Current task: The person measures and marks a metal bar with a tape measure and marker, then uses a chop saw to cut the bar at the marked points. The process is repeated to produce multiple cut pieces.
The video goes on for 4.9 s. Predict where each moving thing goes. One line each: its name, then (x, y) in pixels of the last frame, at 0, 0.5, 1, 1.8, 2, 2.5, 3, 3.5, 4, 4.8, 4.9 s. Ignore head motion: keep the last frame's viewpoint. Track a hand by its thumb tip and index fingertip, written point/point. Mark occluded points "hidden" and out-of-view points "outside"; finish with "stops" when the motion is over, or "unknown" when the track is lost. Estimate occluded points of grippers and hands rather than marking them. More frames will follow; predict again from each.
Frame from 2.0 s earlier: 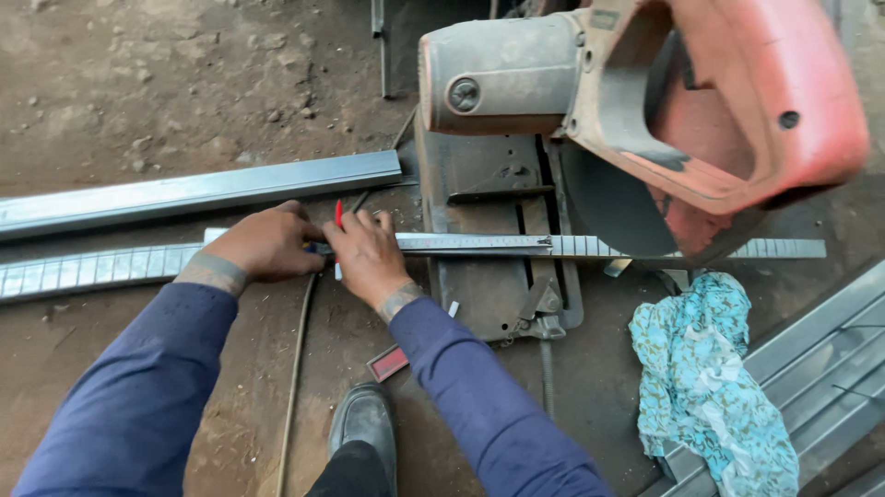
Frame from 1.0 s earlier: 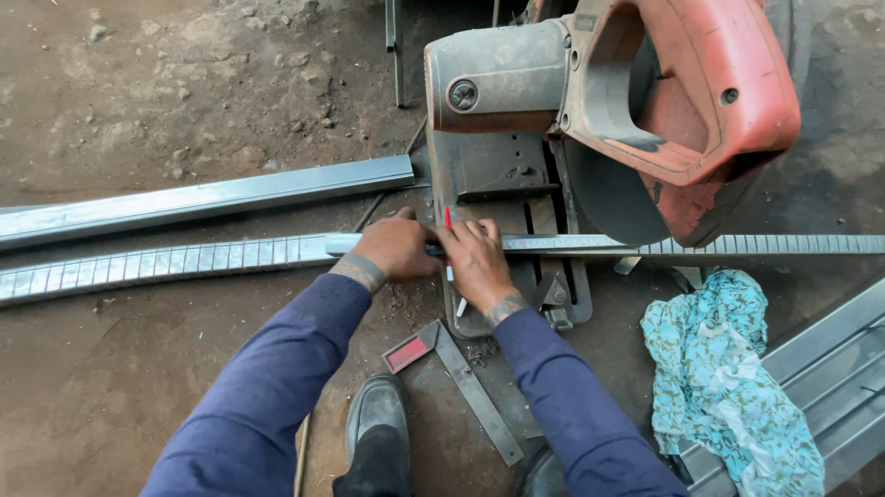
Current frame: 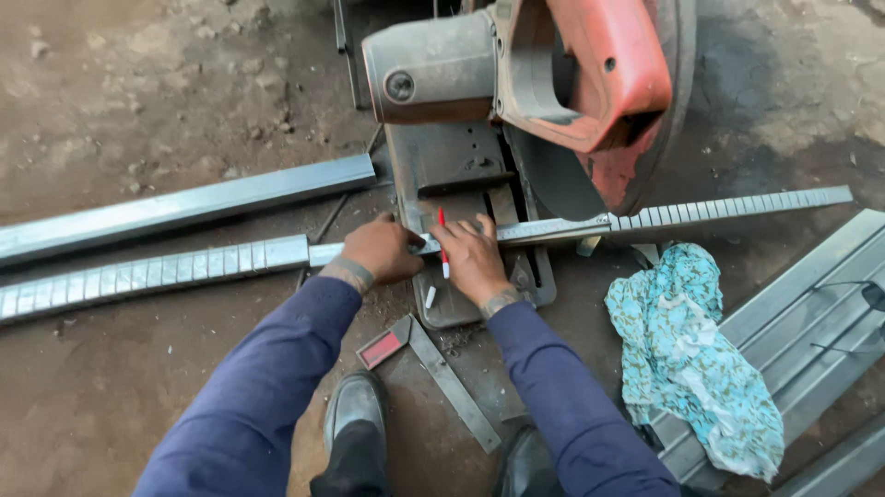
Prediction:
notched straight metal bar: (575, 226) (566, 229) (556, 227) stops
tape measure: (514, 237) (506, 240) (425, 245) (442, 241) (451, 239) (456, 238) stops
red marker with white end: (444, 243) (444, 243) (444, 244) (495, 218) (503, 210) (509, 214) (508, 250) (492, 261) (502, 250) (504, 229) (506, 228)
left hand: (423, 256)/(423, 242) (406, 263)/(409, 245) (320, 276)/(333, 254) (331, 273)/(338, 251) stops
right hand: (442, 252)/(434, 235) (441, 258)/(433, 235) (440, 258)/(432, 233) (467, 218)/(464, 200) (488, 203)/(477, 198) (492, 209)/(487, 204) (494, 240)/(487, 232) (484, 260)/(485, 240) (495, 251)/(494, 233) (488, 230)/(484, 223) (489, 233)/(485, 226)

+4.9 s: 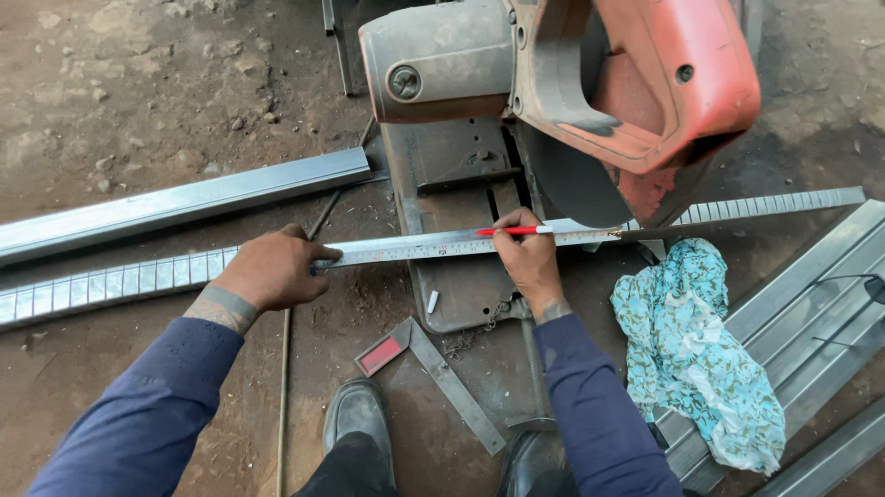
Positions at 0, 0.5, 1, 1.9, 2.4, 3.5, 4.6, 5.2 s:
tape measure: (463, 248) (462, 247) (461, 247) (457, 248) (456, 247) (447, 249) (429, 251) (423, 251)
red marker with white end: (514, 231) (506, 233) (504, 232) (495, 234) (493, 230) (483, 230) (463, 235) (456, 236)
right hand: (497, 236)/(492, 228) (492, 235)/(488, 229) (490, 235)/(486, 231) (479, 238)/(474, 231) (477, 237)/(473, 231) (466, 230)/(463, 224) (449, 235)/(444, 228) (438, 243)/(436, 237)

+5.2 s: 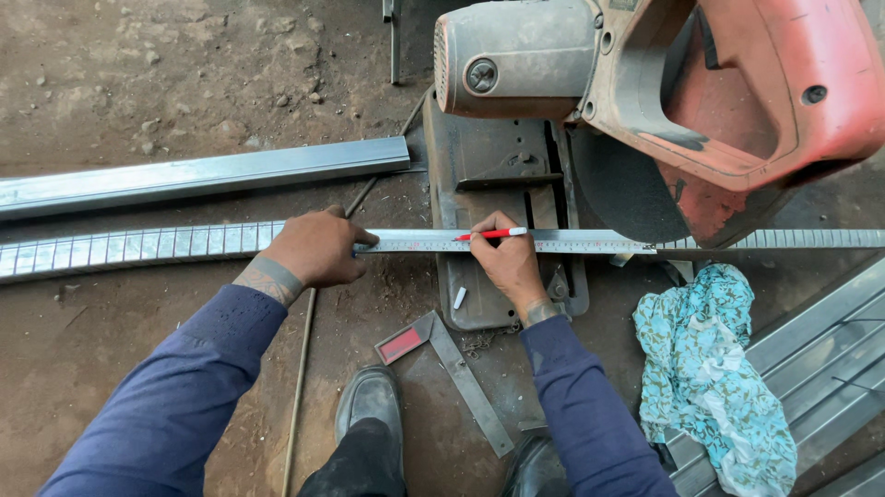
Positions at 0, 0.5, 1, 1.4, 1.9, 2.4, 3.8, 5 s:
tape measure: (459, 246) (452, 247) (447, 246) (442, 247) (437, 246) (511, 248) (502, 247) (498, 248)
red marker with white end: (492, 235) (484, 234) (477, 235) (474, 236) (466, 234) (456, 236) (441, 233) (431, 233)
right hand: (474, 239)/(472, 233) (468, 235)/(465, 228) (462, 239)/(459, 234) (457, 239)/(454, 232) (450, 239)/(448, 234) (438, 239)/(438, 233) (425, 239)/(422, 233) (415, 236)/(413, 230)

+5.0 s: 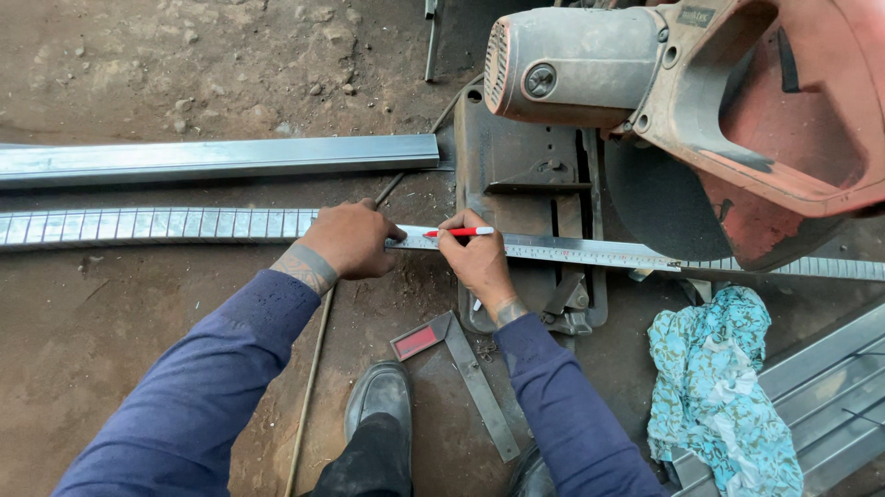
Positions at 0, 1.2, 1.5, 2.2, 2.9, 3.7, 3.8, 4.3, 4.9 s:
notched straight metal bar: (622, 248) (622, 248) (622, 248) (622, 248) (607, 251) (532, 246) (531, 246) (533, 245) (572, 245)
tape measure: (528, 253) (528, 252) (533, 252) (535, 254) (499, 257) (434, 257) (432, 258) (440, 257) (508, 263)
red marker with white end: (460, 232) (477, 301) (498, 295) (502, 281) (479, 271) (423, 275) (422, 275) (426, 272) (512, 278)
left hand: (391, 261)/(397, 239) (389, 264)/(398, 242) (388, 265)/(400, 240) (391, 266)/(402, 240) (341, 270)/(355, 246) (264, 278)/(284, 251) (264, 277)/(285, 250) (267, 281)/(284, 256) (361, 277)/(379, 253)
right hand: (445, 234)/(442, 228) (477, 285)/(459, 279) (490, 279)/(477, 272) (497, 258)/(489, 262) (457, 259)/(459, 266) (404, 261)/(401, 267) (404, 260)/(401, 266) (406, 259)/(403, 265) (497, 261)/(490, 261)

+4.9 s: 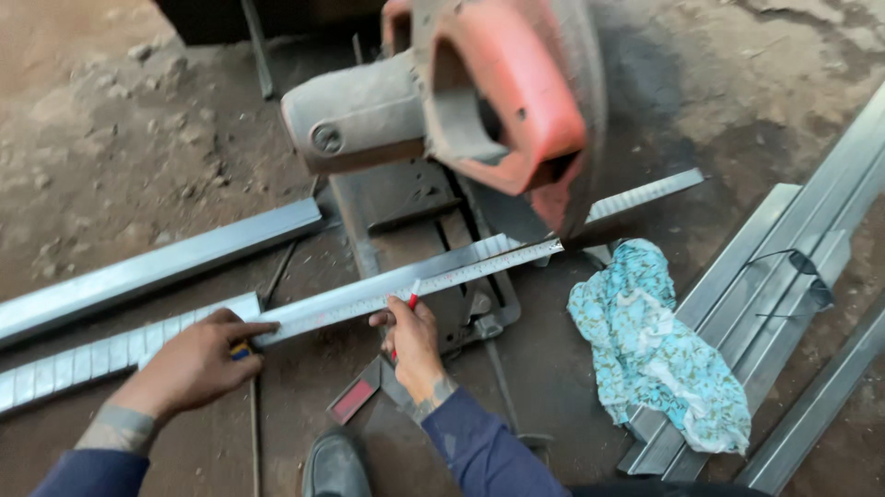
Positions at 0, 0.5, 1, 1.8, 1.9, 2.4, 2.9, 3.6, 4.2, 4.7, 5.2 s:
tape measure: (401, 294) (489, 256) (556, 231) (571, 227) stops
red marker with white end: (409, 306) (498, 273) (546, 249) (561, 238) (561, 239) (558, 244) (551, 249) (546, 249) stops
left hand: (257, 358)/(274, 327) (371, 316)/(383, 288) (439, 290)/(448, 265) (467, 283)/(471, 256) (464, 284)/(468, 259) (472, 286)/(469, 263) stops
right hand: (390, 296)/(384, 298) (487, 262)/(482, 266) (533, 239)/(525, 245) (549, 232)/(539, 234) (548, 232)/(538, 236) (546, 236)/(539, 242) (538, 239)/(532, 248) (532, 240)/(528, 251) stops

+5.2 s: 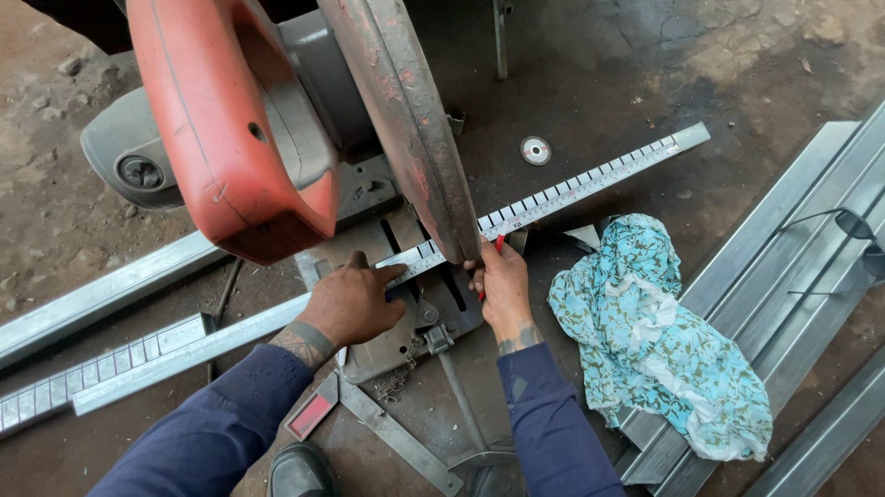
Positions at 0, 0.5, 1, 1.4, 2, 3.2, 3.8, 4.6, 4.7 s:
notched straight metal bar: (407, 258) (407, 258) (407, 258) (407, 258) (407, 258) (372, 276) (345, 287) (334, 294) (334, 294)
tape measure: (530, 217) (529, 217) (529, 217) (529, 217) (530, 219) (298, 313) (241, 347) (242, 354) (239, 354)
red marker with white end: (498, 248) (497, 248) (498, 247) (497, 248) (497, 248) (344, 309) (287, 343) (306, 332) (308, 339)
left hand: (405, 301)/(401, 269) (408, 301)/(401, 268) (407, 299)/(402, 268) (406, 301)/(403, 268) (405, 301)/(402, 268) (141, 414)/(164, 368) (53, 463)/(89, 414) (44, 468)/(67, 426) (36, 473)/(64, 428)
right hand: (477, 238)/(475, 253) (477, 236)/(475, 252) (477, 237)/(474, 251) (474, 237)/(473, 253) (474, 239)/(475, 253) (322, 295)/(329, 301) (264, 333)/(269, 338) (281, 334)/(284, 345) (281, 332)/(283, 343)

